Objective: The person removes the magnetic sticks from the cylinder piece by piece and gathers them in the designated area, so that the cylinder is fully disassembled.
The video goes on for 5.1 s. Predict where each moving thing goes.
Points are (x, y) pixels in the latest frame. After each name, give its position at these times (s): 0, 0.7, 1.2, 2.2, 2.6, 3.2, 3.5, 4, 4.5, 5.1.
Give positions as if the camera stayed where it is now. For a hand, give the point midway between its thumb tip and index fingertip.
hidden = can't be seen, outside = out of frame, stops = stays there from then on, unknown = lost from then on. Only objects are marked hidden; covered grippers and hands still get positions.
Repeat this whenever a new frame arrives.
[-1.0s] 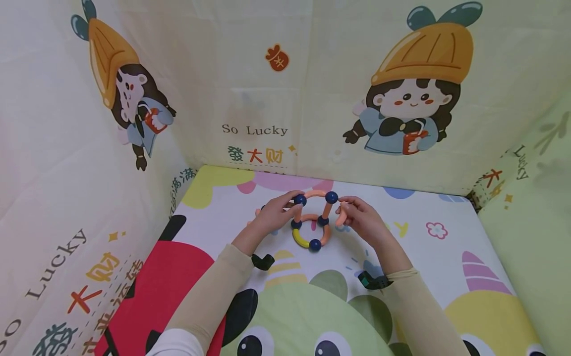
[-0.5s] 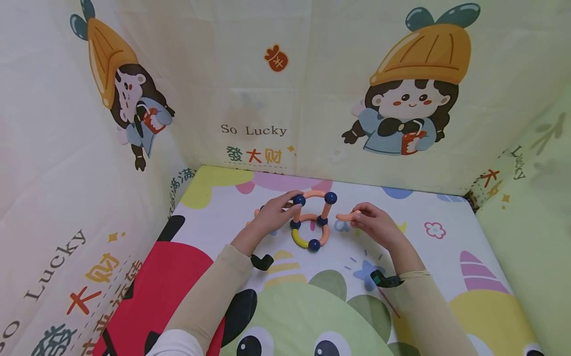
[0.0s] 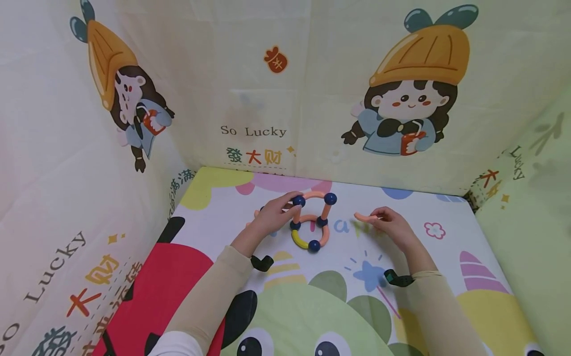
right hand: (371, 218) (374, 223) (375, 226) (346, 197) (325, 192) (315, 196) (314, 196) (317, 196) (316, 195) (322, 195)

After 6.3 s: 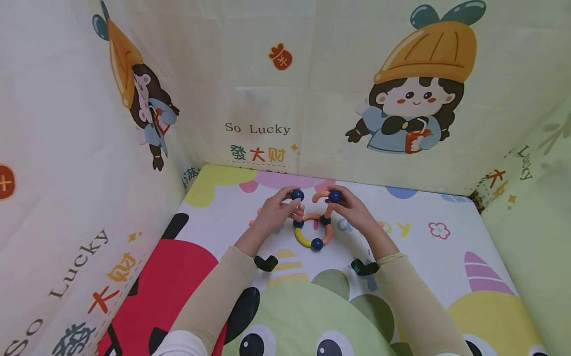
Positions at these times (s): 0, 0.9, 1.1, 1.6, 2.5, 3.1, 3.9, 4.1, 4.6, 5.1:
dark blue magnetic ball: (297, 195) (262, 195) (256, 199) (253, 209) stops
left hand: (300, 195) (263, 194) (257, 199) (252, 208) (253, 209) (255, 207) (285, 207) (295, 211) (303, 215) (304, 214)

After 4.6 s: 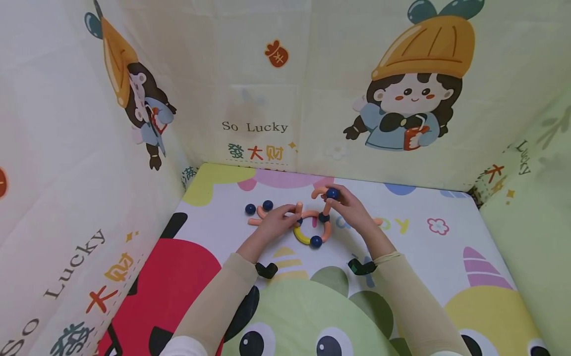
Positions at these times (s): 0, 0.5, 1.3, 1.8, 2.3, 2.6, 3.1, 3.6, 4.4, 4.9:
straight orange magnetic stick: (299, 210) (299, 210) (295, 209) (280, 219) (265, 225) (261, 230) (258, 230) (258, 231) (263, 227) (263, 227)
left hand: (301, 214) (302, 213) (297, 214) (281, 223) (266, 227) (262, 231) (258, 231) (258, 231) (288, 206) (309, 195)

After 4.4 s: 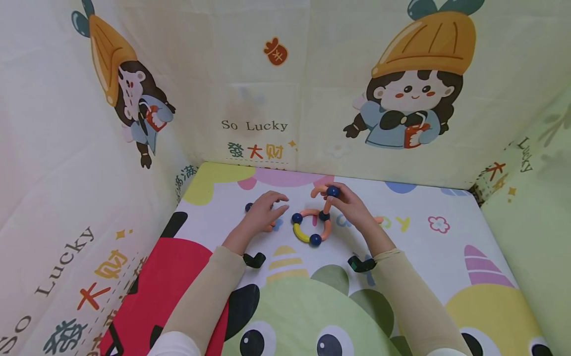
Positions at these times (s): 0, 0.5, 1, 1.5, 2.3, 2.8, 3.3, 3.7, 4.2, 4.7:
curved orange magnetic stick: (318, 189) (318, 189) (317, 189) (315, 189) (298, 189) (278, 191) (265, 194) stops
left hand: (288, 205) (309, 194) (317, 192) (315, 192) (298, 188) (277, 190) (264, 195) stops

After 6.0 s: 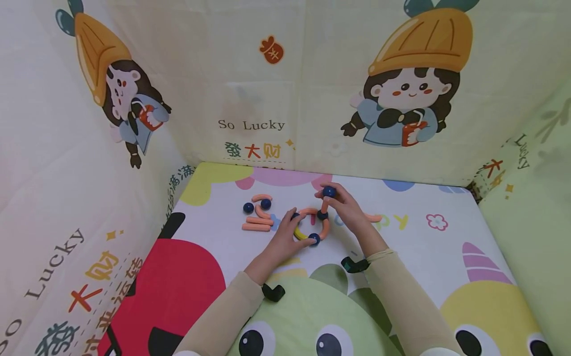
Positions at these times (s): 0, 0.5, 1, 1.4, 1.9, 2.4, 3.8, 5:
dark blue magnetic ball: (329, 191) (329, 190) (329, 187) (341, 185) (357, 192) (369, 204) (368, 210) (368, 209)
right hand: (323, 190) (324, 188) (325, 184) (338, 184) (356, 190) (370, 203) (369, 208) (323, 202)

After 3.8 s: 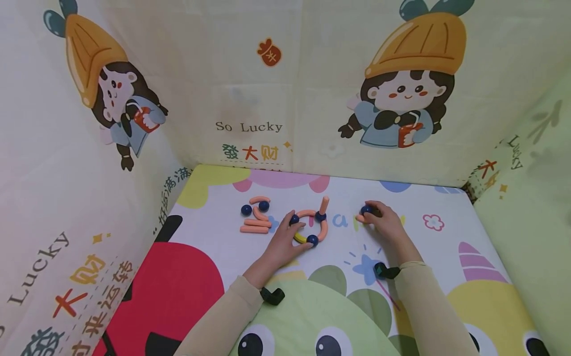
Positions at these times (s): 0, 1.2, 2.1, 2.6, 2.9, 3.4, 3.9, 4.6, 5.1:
straight orange magnetic stick: (324, 206) (323, 206) (326, 203) (333, 204) (339, 206) (352, 213) (363, 220) (366, 224) (366, 225)
right hand: (367, 208) (321, 203) (324, 204) (332, 205) (339, 206) (352, 213) (363, 221) (369, 226) (370, 226)

